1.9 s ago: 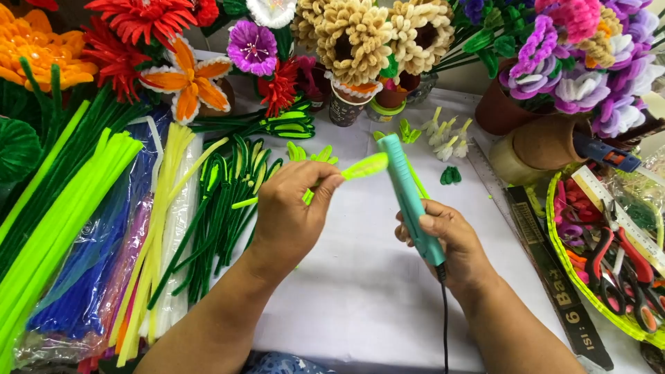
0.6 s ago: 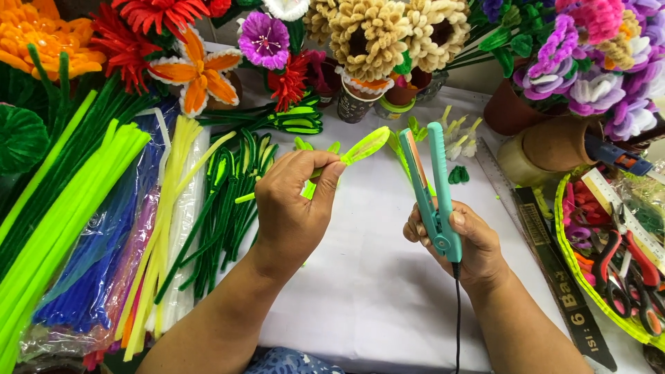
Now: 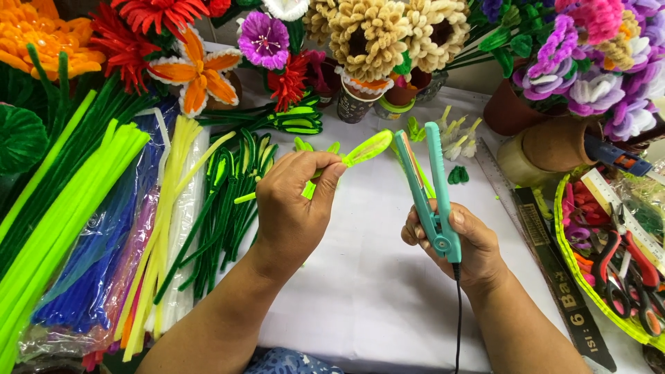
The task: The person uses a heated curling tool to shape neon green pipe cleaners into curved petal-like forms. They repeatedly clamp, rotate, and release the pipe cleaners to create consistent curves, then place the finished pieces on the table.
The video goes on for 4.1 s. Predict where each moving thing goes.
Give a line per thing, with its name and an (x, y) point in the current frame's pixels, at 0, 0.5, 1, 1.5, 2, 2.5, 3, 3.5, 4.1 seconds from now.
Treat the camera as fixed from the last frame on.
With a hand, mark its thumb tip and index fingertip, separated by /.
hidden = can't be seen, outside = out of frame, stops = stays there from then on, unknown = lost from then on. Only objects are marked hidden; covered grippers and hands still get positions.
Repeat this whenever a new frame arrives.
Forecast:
teal mini hair straightener: (431, 195) (431, 200) (421, 205) (393, 216) (401, 217) (403, 220) stops
neon green looped pipe cleaner: (316, 173) (304, 168) (313, 171) (332, 188) (324, 188) stops
left hand: (341, 159)/(339, 165) (345, 166)/(341, 171) (349, 169)/(345, 174) (366, 183)/(364, 183) stops
right hand: (452, 217)/(411, 215) (442, 232)/(429, 213) (434, 239)/(421, 212) (406, 244)/(392, 224) (408, 238)/(395, 225) (408, 240)/(399, 226) (406, 241)/(397, 228) (401, 247)/(393, 232) (403, 248)/(395, 232)

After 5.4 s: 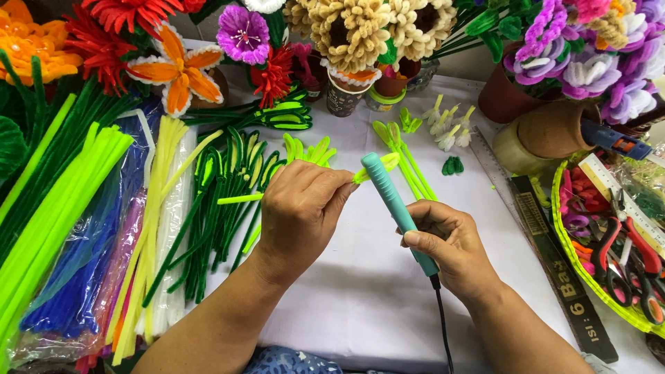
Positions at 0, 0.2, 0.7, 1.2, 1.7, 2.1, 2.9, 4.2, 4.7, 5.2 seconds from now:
teal mini hair straightener: (400, 214) (400, 214) (404, 212) (407, 210) (410, 205) (413, 207) (414, 207) (414, 198) (418, 194) (413, 197)
neon green looped pipe cleaner: (311, 189) (311, 189) (310, 188) (310, 187) (316, 192) (320, 193) (325, 195) (341, 216) stops
left hand: (353, 179)/(352, 182) (353, 179)/(352, 183) (351, 180)/(350, 184) (352, 179)/(351, 183) (360, 186)/(359, 192) (363, 189)/(361, 191) (367, 188)/(366, 187) (365, 195)/(362, 205) (362, 198)/(365, 199) (359, 195)/(362, 205)
right hand: (406, 236)/(397, 223) (406, 236)/(398, 224) (411, 236)/(401, 223) (414, 234)/(404, 220) (416, 229)/(407, 215) (421, 231)/(409, 219) (420, 233)/(410, 218) (416, 219)/(414, 202) (418, 218)/(417, 201) (414, 222)/(416, 204)

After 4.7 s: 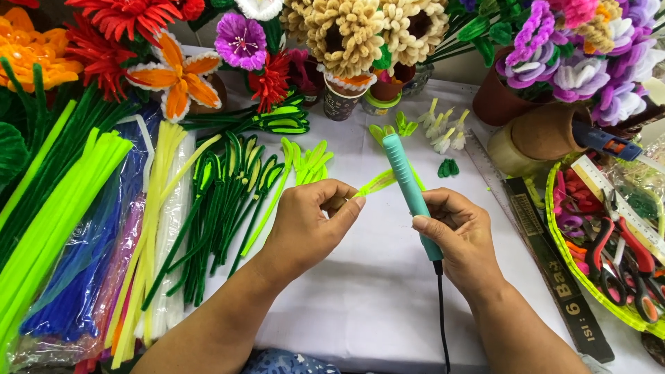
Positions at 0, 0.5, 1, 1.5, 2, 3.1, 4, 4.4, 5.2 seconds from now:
teal mini hair straightener: (412, 196) (408, 200) (406, 197) (405, 202) (390, 212) (469, 161) (460, 157) (436, 167) (415, 199)
neon green looped pipe cleaner: (332, 215) (332, 217) (328, 205) (328, 205) (334, 207) (363, 226) hidden hidden hidden
neon green looped pipe cleaner: hidden hidden hidden hidden hidden hidden hidden (294, 205) (352, 243)
left hand: (357, 201)/(360, 202) (354, 198)/(357, 208) (349, 193)/(355, 200) (351, 192)/(356, 201) (355, 194)/(361, 203) (373, 196)/(369, 194) (313, 158)/(315, 155) (312, 199)/(305, 193) (376, 220)/(384, 210)
right hand: (413, 220)/(412, 204) (409, 224)/(410, 207) (405, 222)/(417, 198) (407, 225)/(413, 203) (395, 236)/(393, 215) (464, 185)/(467, 170) (462, 180)/(455, 175) (443, 185)/(435, 188) (418, 231)/(404, 209)

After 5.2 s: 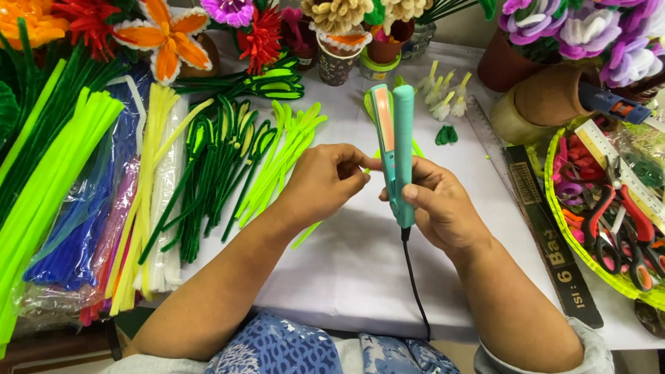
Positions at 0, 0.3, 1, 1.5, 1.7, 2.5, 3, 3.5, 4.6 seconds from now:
teal mini hair straightener: (397, 156) (445, 117) (391, 148) (395, 145) (413, 135) (378, 160) (368, 174) (368, 174) (371, 166)
neon green looped pipe cleaner: (338, 203) (335, 192) (341, 201) (348, 209) (335, 195) (302, 169) (312, 171) (311, 171) (320, 165)
left hand: (361, 180)/(370, 171) (351, 175)/(358, 167) (364, 187)/(364, 179) (371, 192)/(366, 178) (358, 173)/(356, 166) (329, 145)/(331, 152) (340, 161)/(341, 164) (338, 162)/(341, 165) (390, 191)/(378, 170)
right hand: (398, 187)/(387, 167) (438, 144)/(431, 130) (392, 185)/(384, 159) (395, 178)/(385, 154) (405, 172)/(400, 145) (384, 192)/(379, 169) (374, 199)/(369, 185) (373, 197)/(369, 184) (364, 184)/(361, 171)

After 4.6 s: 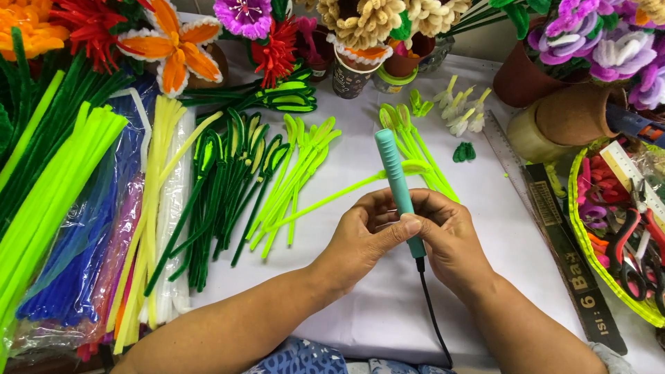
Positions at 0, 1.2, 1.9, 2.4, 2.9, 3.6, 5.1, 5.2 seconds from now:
teal mini hair straightener: (400, 193) (403, 195) (399, 203) (394, 202) stops
left hand: (426, 225)/(405, 195) (442, 223)/(420, 198) (440, 231)/(426, 192) (425, 219)/(419, 197) (420, 215)/(415, 199) (419, 216)/(414, 198) (422, 218)/(421, 206) (422, 218)/(421, 206)
right hand: (394, 213)/(388, 197) (397, 214)/(390, 202) (394, 225)/(389, 212) stops

